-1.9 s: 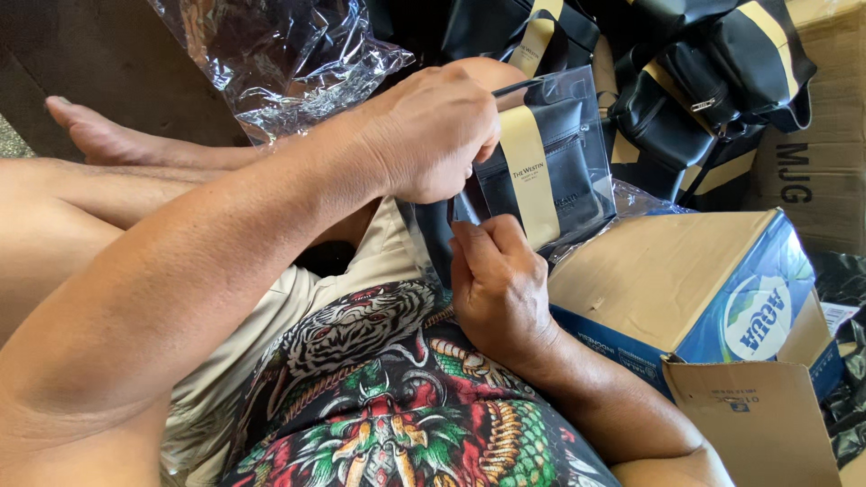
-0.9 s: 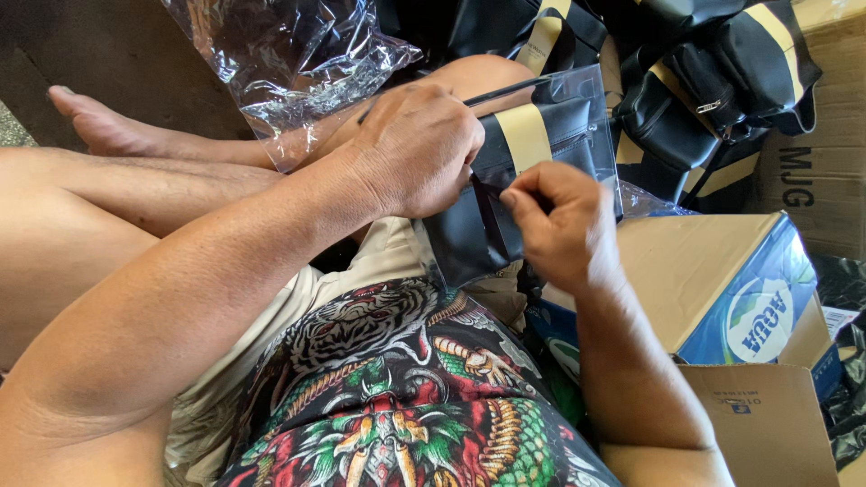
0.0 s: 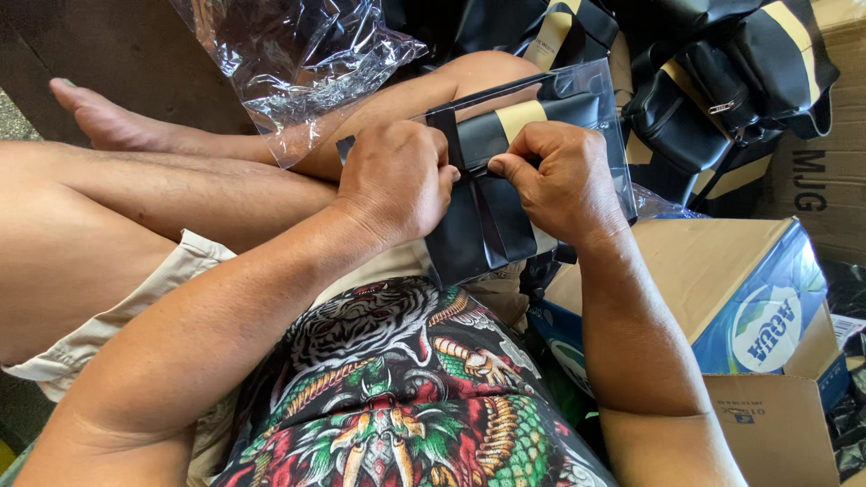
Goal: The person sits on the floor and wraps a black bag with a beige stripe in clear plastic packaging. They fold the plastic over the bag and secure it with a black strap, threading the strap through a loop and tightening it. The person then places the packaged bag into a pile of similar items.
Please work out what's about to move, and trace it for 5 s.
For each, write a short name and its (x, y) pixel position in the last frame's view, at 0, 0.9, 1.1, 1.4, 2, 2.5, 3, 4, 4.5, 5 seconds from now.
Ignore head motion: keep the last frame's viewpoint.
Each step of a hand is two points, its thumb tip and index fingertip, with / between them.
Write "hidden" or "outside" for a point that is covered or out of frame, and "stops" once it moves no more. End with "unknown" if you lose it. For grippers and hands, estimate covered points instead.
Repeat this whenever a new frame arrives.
left hand: (452, 169)/(438, 176) (448, 163)/(434, 165) (444, 164)/(428, 167) (443, 163)/(430, 163) (462, 152)/(428, 157) (463, 157)/(422, 155) (449, 158)/(416, 161) (445, 135)/(380, 141) (436, 120)/(421, 114) outside/(424, 61)
right hand: (493, 152)/(508, 165) (470, 138)/(494, 144) (472, 138)/(496, 143) (483, 137)/(505, 146) (487, 139)/(508, 143) (491, 146)/(518, 148) (608, 155)/(609, 159) (668, 37)/(657, 40) (798, 59)/outside (531, 100)/(519, 94)

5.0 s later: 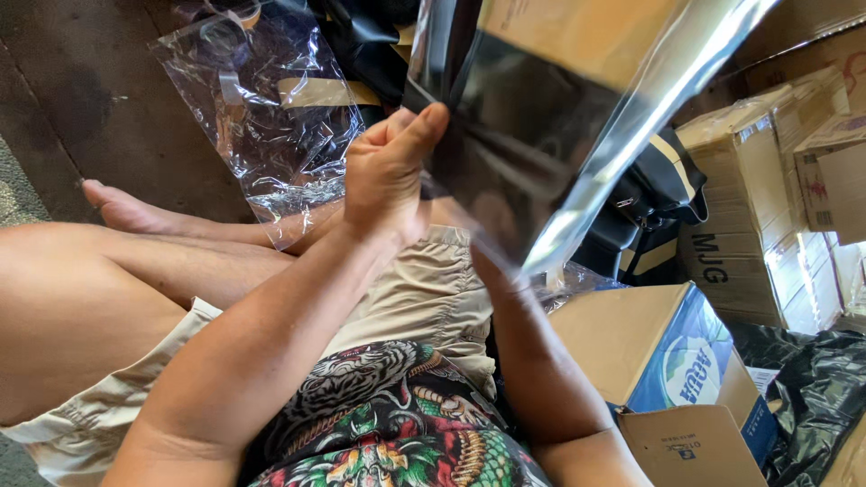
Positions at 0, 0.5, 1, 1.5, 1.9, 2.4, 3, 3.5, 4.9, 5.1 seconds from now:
left hand: (441, 111)/(407, 171) (449, 157)/(418, 190) (434, 204)/(407, 224) (429, 238)/(406, 246) (431, 243)/(408, 245) (444, 246)/(413, 245) (452, 245)/(423, 209) (452, 238)/(428, 224) (433, 243)/(439, 247) (434, 246)/(440, 246)
right hand: (480, 197)/(471, 193) (420, 259)/(410, 226) (413, 292)/(421, 264) (455, 259)/(426, 228) (466, 245)/(459, 224) (472, 240)/(468, 237) (428, 269)/(430, 272) (472, 229)/(469, 231) (463, 221)/(466, 224) (475, 204)/(481, 210)

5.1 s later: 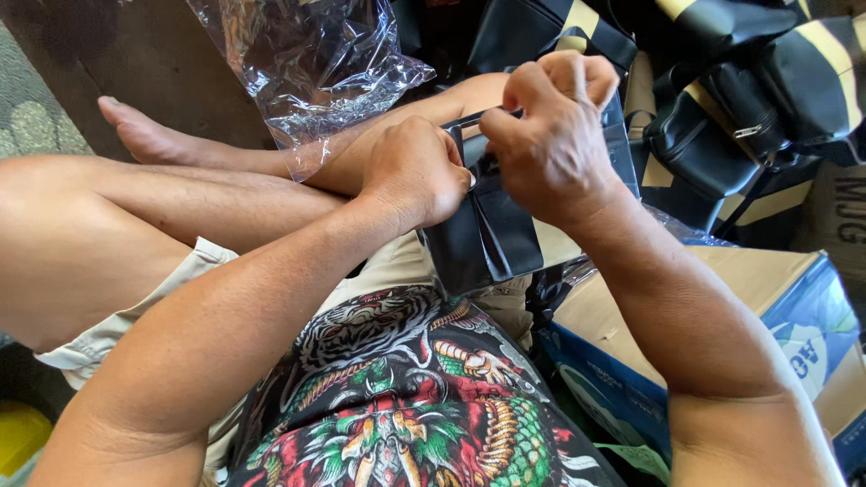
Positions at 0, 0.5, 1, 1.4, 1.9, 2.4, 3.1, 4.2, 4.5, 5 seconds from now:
left hand: (454, 180)/(462, 181) (461, 175)/(461, 181) (459, 173)/(461, 179) (460, 171)/(461, 179) (460, 170)/(462, 176) (457, 170)/(463, 174) (453, 169)/(458, 179) (442, 161)/(441, 163) (436, 162)/(436, 161) (474, 166)/(461, 171)
right hand: (508, 127)/(514, 135) (494, 167)/(481, 164) (492, 167)/(478, 164) (487, 164)/(472, 163) (498, 171)/(472, 160) (494, 196)/(453, 146) (500, 181)/(492, 183) (461, 220)/(452, 192) (487, 224)/(463, 193) (488, 235)/(476, 199)

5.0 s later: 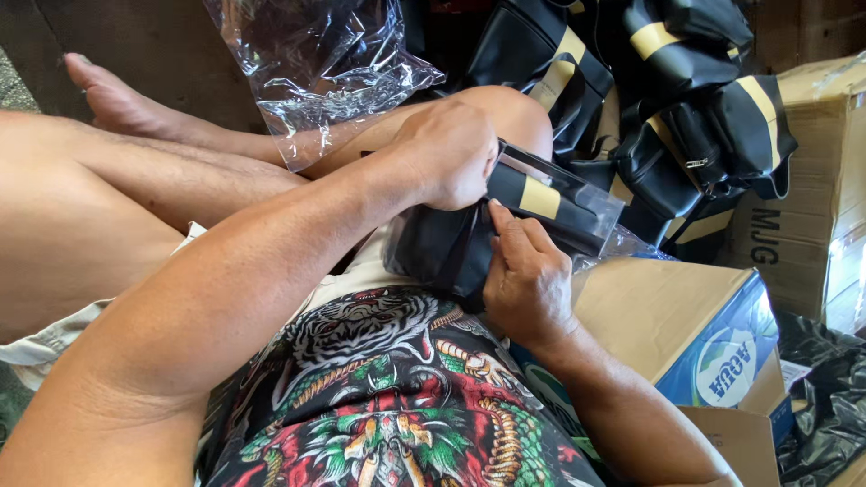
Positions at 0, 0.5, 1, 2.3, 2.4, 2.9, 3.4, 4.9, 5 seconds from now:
left hand: (488, 171)/(471, 175) (471, 170)/(448, 181) (460, 169)/(458, 170) (460, 190)/(464, 200) (464, 192)/(464, 206) (455, 198)/(456, 212) (455, 200)/(462, 209) (470, 198)/(466, 201) (469, 197)/(465, 201)
right hand: (502, 238)/(495, 203) (486, 238)/(482, 208) (471, 244)/(466, 206) (478, 243)/(460, 207) (479, 243)/(460, 205) (481, 238)/(456, 206) (487, 251)/(463, 213) (517, 194)/(495, 205) (528, 184)/(504, 200)

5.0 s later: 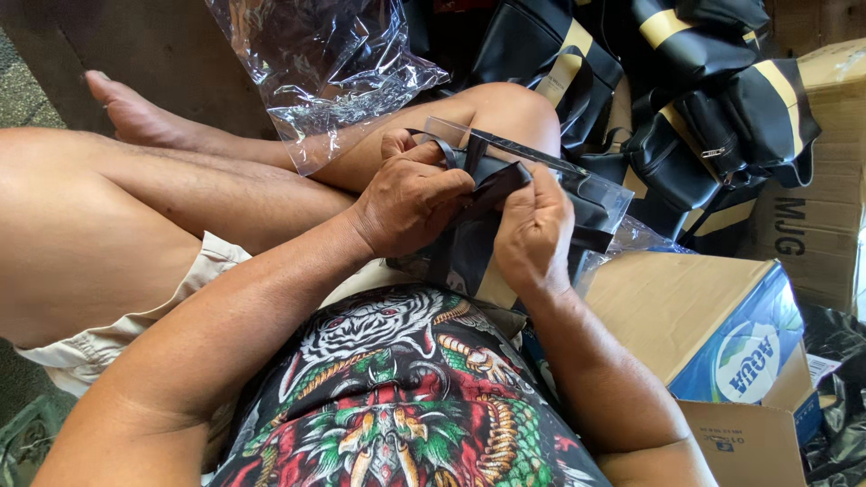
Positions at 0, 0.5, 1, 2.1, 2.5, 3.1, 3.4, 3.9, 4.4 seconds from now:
left hand: (471, 194)/(467, 197) (472, 192)/(465, 196) (472, 193)/(463, 191) (468, 202)/(442, 204) (440, 207)/(424, 212) (447, 198)/(432, 208) (443, 197)/(430, 209) (438, 192)/(422, 208) (433, 169)/(417, 174)
right hand: (530, 179)/(506, 195) (543, 152)/(492, 194) (488, 203)/(472, 172) (524, 195)/(503, 187) (535, 191)/(513, 182) (526, 192)/(526, 198) (537, 192)/(537, 201) (542, 197)/(545, 205) (544, 208)/(550, 204)

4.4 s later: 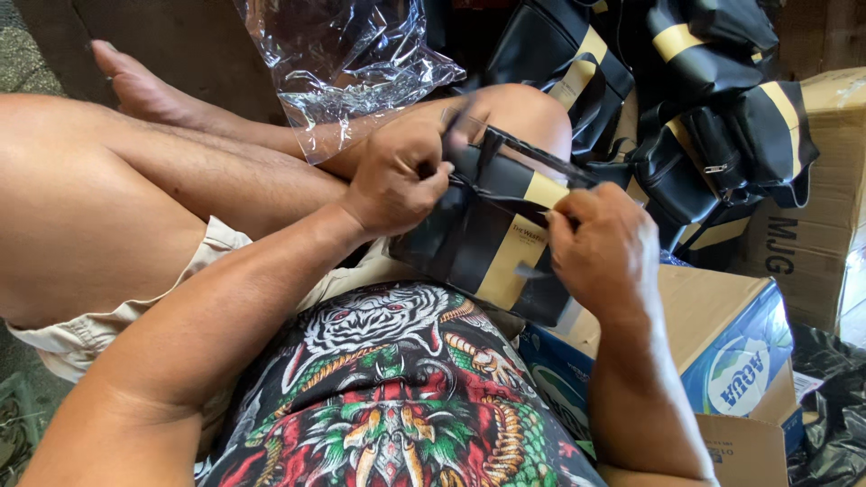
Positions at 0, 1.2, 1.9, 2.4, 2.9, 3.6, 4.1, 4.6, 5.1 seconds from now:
left hand: (446, 167)/(430, 171) (451, 206)/(446, 106) (439, 179)/(421, 86) (405, 119)/(352, 21) (398, 115)/outside (413, 114)/(407, 30) (413, 113)/(414, 43) (408, 115)/(413, 57) (397, 122)/(392, 85)
right hand: (553, 213)/(560, 209) (494, 194)/(497, 201) (566, 240)/(564, 248) (487, 216)/(466, 213) (553, 196)/(525, 196) (630, 184)/(605, 157) (603, 196)/(596, 166) (600, 197)/(583, 168) (456, 184)/(473, 170)

